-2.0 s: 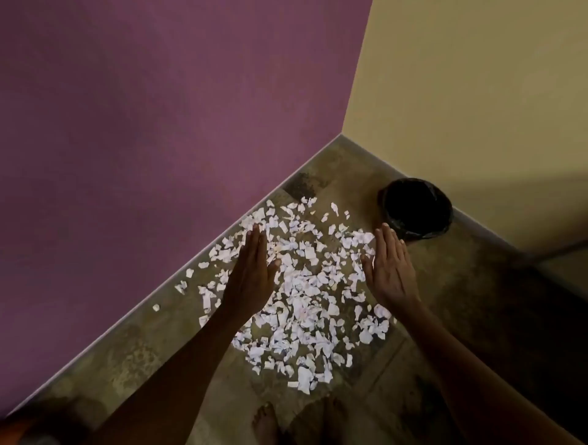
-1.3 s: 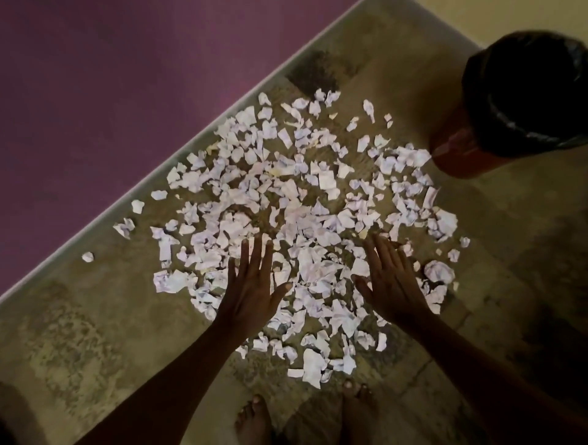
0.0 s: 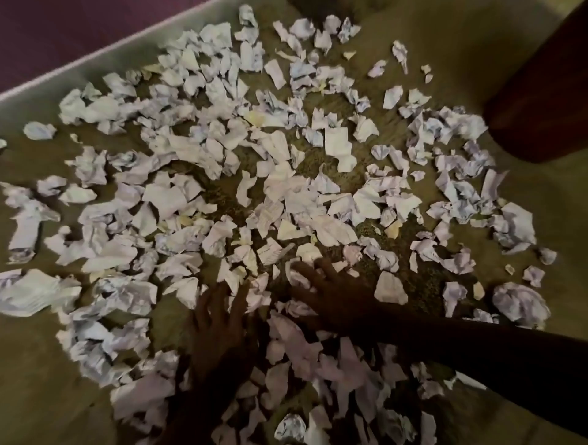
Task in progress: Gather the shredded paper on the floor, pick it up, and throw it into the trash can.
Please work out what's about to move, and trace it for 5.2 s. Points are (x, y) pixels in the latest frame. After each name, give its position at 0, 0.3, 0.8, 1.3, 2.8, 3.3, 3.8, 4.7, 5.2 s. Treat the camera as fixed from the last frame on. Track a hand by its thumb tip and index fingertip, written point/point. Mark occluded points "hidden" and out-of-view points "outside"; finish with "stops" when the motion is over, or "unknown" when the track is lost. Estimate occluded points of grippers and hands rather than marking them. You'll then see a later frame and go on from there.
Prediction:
handful of white paper scraps: (276, 289) (278, 314) (372, 306) outside outside outside outside outside hidden
left hand: (252, 315)/(243, 284) (257, 319)/(243, 300) (280, 239)/(265, 215) (431, 173)/(433, 175) (548, 163)/outside outside outside outside outside
right hand: (294, 315)/(292, 285) (302, 317)/(300, 294) (358, 255)/(345, 247) outside/(571, 138) (584, 181)/(549, 107) outside outside outside outside

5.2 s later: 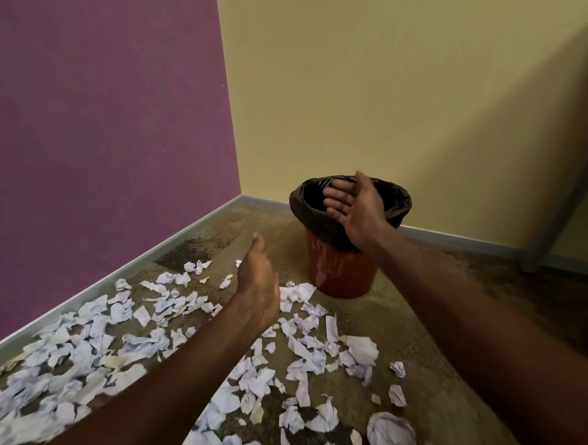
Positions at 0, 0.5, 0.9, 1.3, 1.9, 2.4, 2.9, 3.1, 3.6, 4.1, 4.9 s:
crumpled paper ball: (390, 429) (390, 429) (368, 416) (348, 292) hidden hidden hidden hidden hidden hidden hidden
left hand: (258, 234)/(257, 241) (253, 379)/(238, 369) (275, 410)/(254, 383) (291, 316)/(280, 291) (288, 273)/(279, 252) (270, 416)/(256, 391) outside/(279, 443) outside outside outside outside/(270, 438)
right hand: (357, 174)/(330, 186) (355, 375)/(369, 373) (367, 444)/(367, 396) (345, 278)/(344, 284) (358, 222)/(352, 224) (365, 425)/(386, 398) outside/(355, 430) outside outside/(301, 419) outside outside

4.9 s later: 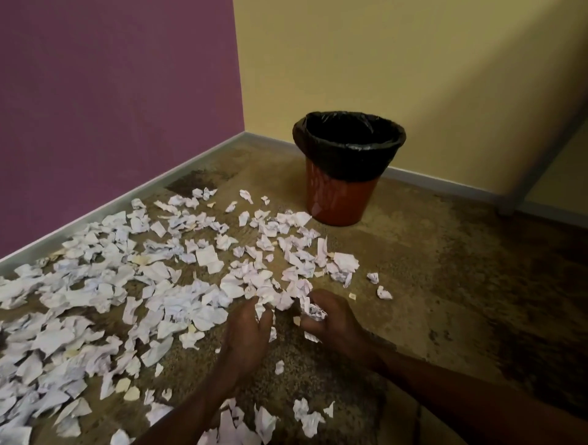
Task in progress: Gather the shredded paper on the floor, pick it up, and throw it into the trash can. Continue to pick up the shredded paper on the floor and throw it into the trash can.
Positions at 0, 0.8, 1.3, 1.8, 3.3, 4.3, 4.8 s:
handful of white paper scraps: (313, 310) (354, 104) hidden hidden hidden hidden hidden
handful of white paper scraps: (263, 309) (302, 160) (315, 142) hidden hidden hidden hidden
handful of white paper scraps: hidden hidden hidden hidden outside (255, 417) (238, 399)
left hand: (270, 304)/(269, 301) (306, 148)/(306, 165) (321, 129)/(321, 145) (339, 72)/(328, 106) (266, 338)/(265, 344) unknown
right hand: (302, 316)/(305, 310) (344, 108)/(347, 115) (367, 89)/(369, 109) (397, 118)/(392, 118) (299, 378)/(297, 349) unknown

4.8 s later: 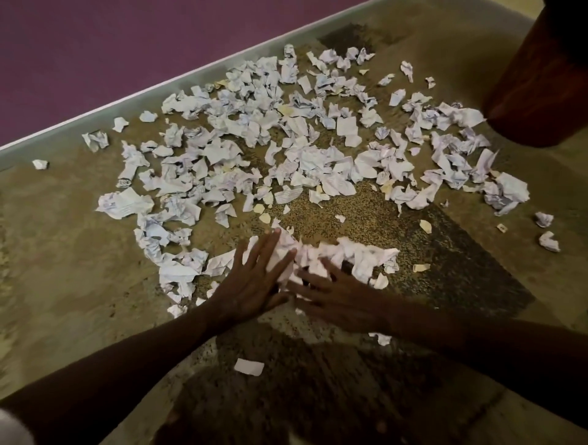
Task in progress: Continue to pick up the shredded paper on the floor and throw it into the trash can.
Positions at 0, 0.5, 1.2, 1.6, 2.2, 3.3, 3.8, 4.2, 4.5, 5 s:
large handful of white paper scraps: (266, 261) (257, 263) (255, 259) (289, 250) (307, 241) (309, 96) outside outside outside outside
handful of white paper scraps: (349, 261) (348, 253) (359, 260) (342, 261) (331, 257) (396, 158) outside outside outside outside
left hand: (294, 291)/(289, 244) (275, 320)/(283, 274) (233, 293)/(191, 247) (302, 283)/(271, 221) (307, 257)/(309, 232) (321, 85)/(302, 108) outside outside outside outside
right hand: (316, 304)/(293, 285) (324, 313)/(307, 283) (396, 350)/(410, 261) (341, 305)/(349, 227) (333, 274)/(320, 231) (380, 169)/(385, 155) outside outside outside outside

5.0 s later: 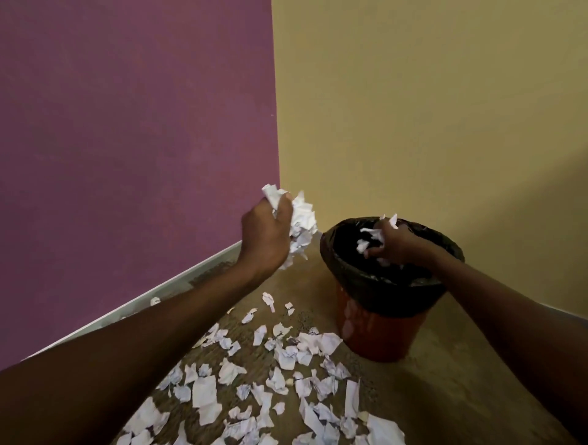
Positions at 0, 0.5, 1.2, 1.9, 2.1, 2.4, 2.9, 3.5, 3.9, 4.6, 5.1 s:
large handful of white paper scraps: (294, 220) (384, 216) hidden hidden hidden hidden hidden hidden hidden hidden hidden
handful of white paper scraps: hidden hidden (366, 442) (366, 442) outside outside (297, 444) (293, 438) (315, 390) (371, 212) hidden
handful of white paper scraps: hidden hidden hidden outside outside outside outside outside (266, 428) (318, 273) (366, 234)
left hand: (283, 192)/(288, 212) (383, 197)/(379, 210) (367, 226)/(375, 241) (297, 433)/(287, 423) outside/(266, 429) outside/(239, 432) outside/(266, 422) outside outside/(268, 422) (325, 275)/(318, 263) (374, 233)/(364, 227)
right hand: (370, 254)/(381, 229) (433, 230)/(414, 227) (400, 250)/(389, 248) outside outside outside/(378, 409) outside/(293, 403) outside/(294, 439) (306, 393)/(306, 385) (365, 225)/(374, 215) (409, 225)/(419, 216)

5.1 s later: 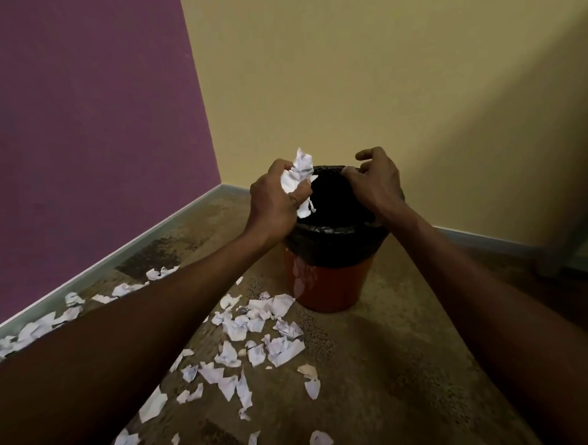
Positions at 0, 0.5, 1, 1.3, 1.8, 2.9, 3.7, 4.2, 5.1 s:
small handful of paper scraps: hidden hidden hidden hidden hidden (187, 388) (264, 349) outside outside
left hand: (308, 178)/(297, 174) (336, 175)/(318, 167) (263, 275)/(267, 280) (254, 435)/(256, 427) outside outside outside/(201, 408) outside outside
right hand: (348, 167)/(358, 157) (376, 177)/(372, 173) (307, 274)/(304, 278) outside/(325, 404) outside/(282, 440) (183, 416)/(183, 390) (233, 370)/(245, 343) outside/(209, 426) outside

